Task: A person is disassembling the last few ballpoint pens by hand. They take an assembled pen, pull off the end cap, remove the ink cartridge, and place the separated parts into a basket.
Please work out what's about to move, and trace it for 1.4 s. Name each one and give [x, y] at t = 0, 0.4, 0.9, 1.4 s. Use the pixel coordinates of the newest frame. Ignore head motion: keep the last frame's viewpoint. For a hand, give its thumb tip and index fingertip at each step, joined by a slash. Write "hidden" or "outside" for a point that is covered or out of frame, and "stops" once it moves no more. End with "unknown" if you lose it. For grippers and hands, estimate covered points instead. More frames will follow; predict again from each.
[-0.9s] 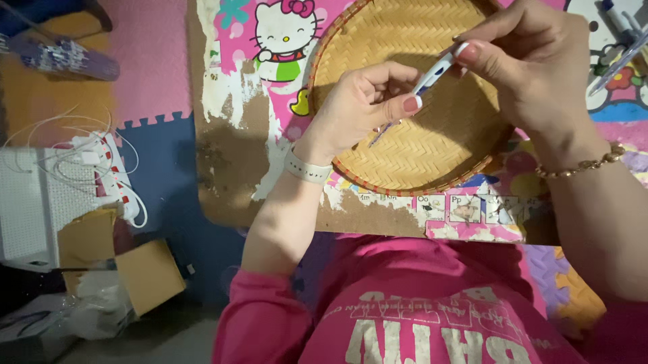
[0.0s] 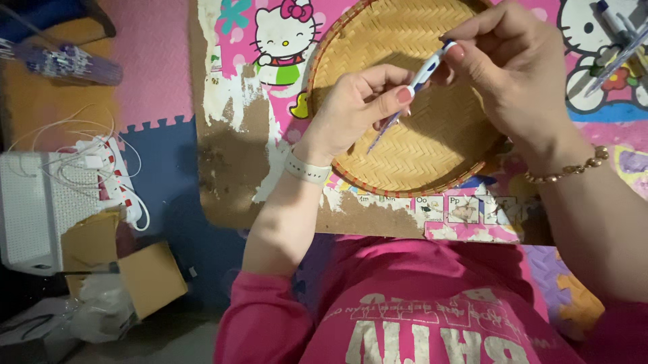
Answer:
blue and white ballpoint pen: [412, 92] [422, 84] [464, 65] hidden
left hand: [409, 95]/[419, 88] [413, 104]/[418, 81] [423, 125]/[440, 93] [389, 162]/[410, 149]
right hand: [446, 45]/[452, 41] [434, 55]/[444, 10] [489, 9]/outside outside

